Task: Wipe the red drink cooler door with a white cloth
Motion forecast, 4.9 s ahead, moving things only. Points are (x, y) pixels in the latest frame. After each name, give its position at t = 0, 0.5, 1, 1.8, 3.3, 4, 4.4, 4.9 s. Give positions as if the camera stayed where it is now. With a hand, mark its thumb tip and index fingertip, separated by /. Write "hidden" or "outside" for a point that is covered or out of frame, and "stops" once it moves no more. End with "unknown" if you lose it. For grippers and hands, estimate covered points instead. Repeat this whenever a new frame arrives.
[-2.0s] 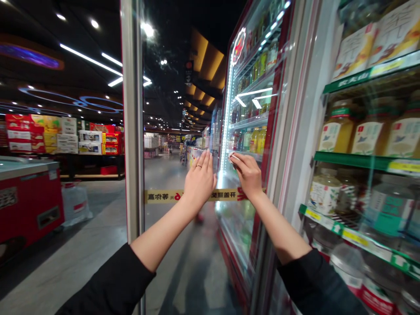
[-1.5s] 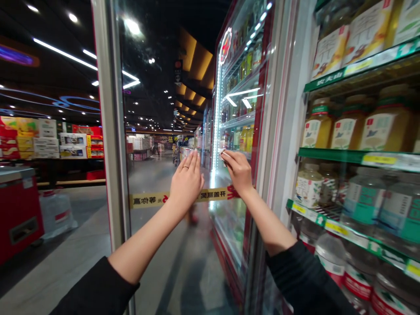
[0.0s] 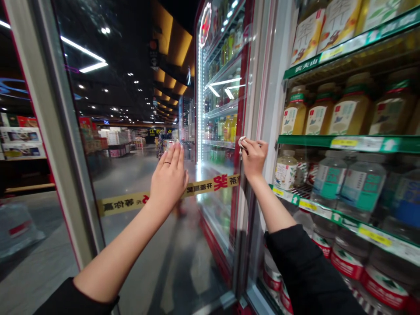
white cloth: (242, 143) (239, 156) (229, 160) (215, 168) (160, 162) (118, 158) (103, 141) (103, 144)
left hand: (185, 169)/(184, 143) (186, 171)/(186, 143) (184, 170)/(186, 143) (133, 182)/(145, 158) (77, 184)/(59, 155) (84, 191)/(58, 162) (83, 187)/(34, 167) (79, 189)/(50, 166)
right hand: (243, 146)/(237, 141) (241, 158)/(235, 154) (234, 164)/(227, 161) (218, 167)/(212, 163) (163, 180)/(149, 162) (128, 176)/(95, 158) (110, 161)/(82, 137) (110, 162)/(83, 140)

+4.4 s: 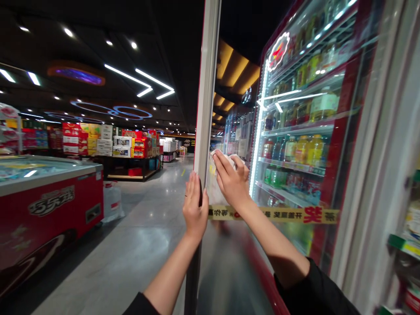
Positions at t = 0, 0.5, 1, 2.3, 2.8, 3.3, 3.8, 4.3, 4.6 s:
white cloth: (220, 158) (220, 161) (221, 177) (220, 202) (222, 207) (239, 204) (261, 204) (269, 206) (270, 210)
left hand: (202, 192)/(195, 175) (202, 193)/(199, 175) (202, 200)/(198, 183) (200, 202)/(203, 184) (201, 203)/(204, 186) (211, 217)/(225, 202) (230, 221)/(249, 205) (239, 221)/(255, 203) (248, 223)/(265, 205)
right hand: (218, 174)/(212, 155) (220, 175)/(212, 157) (219, 190)/(212, 174) (225, 206)/(216, 200) (226, 209)/(216, 203) (243, 208)/(234, 201) (263, 210)/(254, 202) (273, 211)/(263, 204) (277, 214)/(266, 207)

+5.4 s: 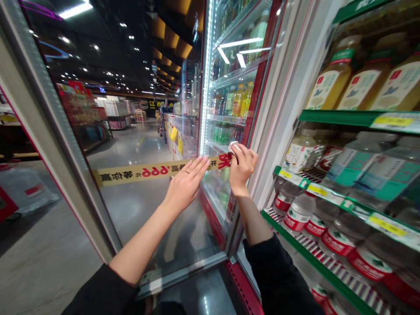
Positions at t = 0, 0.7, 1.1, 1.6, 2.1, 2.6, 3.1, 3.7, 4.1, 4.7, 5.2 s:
white cloth: (234, 147) (223, 156) (238, 153) (246, 158) (234, 166) (228, 176) (225, 179) (218, 171) (211, 176) (185, 179) (172, 184)
left hand: (194, 179)/(211, 160) (199, 171)/(212, 148) (206, 174)/(222, 153) (211, 182)/(226, 164) (195, 195)/(207, 175) (200, 204)/(209, 184) (192, 208)/(200, 186) (173, 203)/(188, 182) (143, 200)/(160, 180) (116, 198)/(136, 184) (112, 200)/(122, 187)
right hand: (234, 154)/(228, 148) (229, 161)/(220, 153) (244, 157)/(236, 150) (249, 163)/(244, 155) (231, 178)/(231, 166) (229, 184)/(226, 172) (224, 186)/(221, 174) (216, 185)/(212, 169) (208, 187)/(206, 171) (190, 186)/(186, 172) (178, 193)/(170, 180)

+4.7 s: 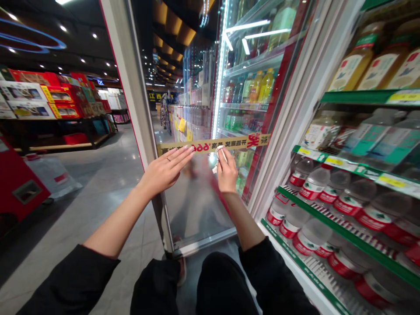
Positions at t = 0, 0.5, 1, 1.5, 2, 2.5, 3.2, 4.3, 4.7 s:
white cloth: (219, 156) (210, 159) (201, 167) (187, 163) (180, 163) (169, 157) (175, 148) (171, 177) (169, 176)
left hand: (176, 166)/(196, 153) (174, 167)/(190, 153) (169, 166)/(182, 152) (162, 162)/(153, 145) (156, 161)/(136, 145) (155, 164)/(139, 147) (157, 166)/(142, 149) (160, 184)/(147, 171) (160, 189)/(148, 176)
right hand: (224, 162)/(219, 150) (216, 166)/(208, 156) (206, 172)/(198, 162) (195, 172)/(185, 159) (186, 173)/(175, 158) (173, 168)/(161, 153) (180, 163)/(168, 147) (176, 186)/(160, 175) (175, 187)/(157, 177)

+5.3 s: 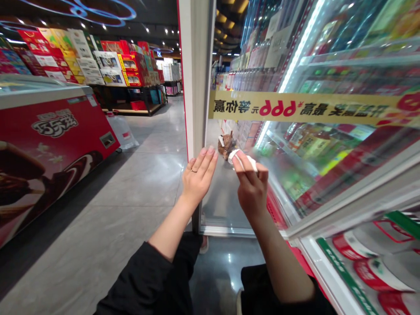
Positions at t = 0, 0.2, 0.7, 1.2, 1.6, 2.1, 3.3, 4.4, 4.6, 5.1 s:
white cloth: (241, 160) (240, 155) (252, 162) (288, 164) (293, 169) (318, 165) (359, 156) (364, 163) (386, 162) (391, 155)
left hand: (207, 168)/(216, 155) (207, 167)/(219, 154) (229, 175)/(247, 163) (249, 174)/(273, 159) (259, 176)/(291, 161) (280, 178)/(312, 161) (314, 181)/(372, 164) (315, 175)/(371, 154) (318, 175)/(380, 156) (329, 177)/(395, 160)
right hand: (240, 173)/(230, 155) (244, 171)/(231, 150) (254, 176)/(246, 157) (288, 179)/(282, 155) (292, 183)/(290, 160) (314, 181)/(314, 158) (346, 170)/(359, 148) (345, 174)/(374, 158) (358, 173)/(399, 159) (348, 165)/(402, 151)

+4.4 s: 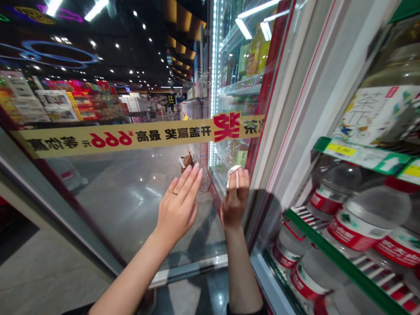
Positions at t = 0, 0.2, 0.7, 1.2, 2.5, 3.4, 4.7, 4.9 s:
white cloth: (234, 174) (247, 170) (251, 163) (247, 179) (222, 179) (209, 187) (162, 203) (158, 192)
left hand: (191, 196)/(202, 172) (193, 195)/(206, 172) (201, 196)/(218, 174) (208, 204)/(225, 182) (169, 227)/(179, 210) (142, 240)/(140, 218) (123, 241)/(106, 222) (123, 242)/(108, 222)
right hand: (230, 186)/(232, 170) (238, 184)/(248, 167) (230, 177)/(253, 159) (240, 194)/(248, 177) (221, 199)/(216, 177) (206, 205)/(204, 182) (167, 222)/(146, 206) (164, 215)/(146, 195)

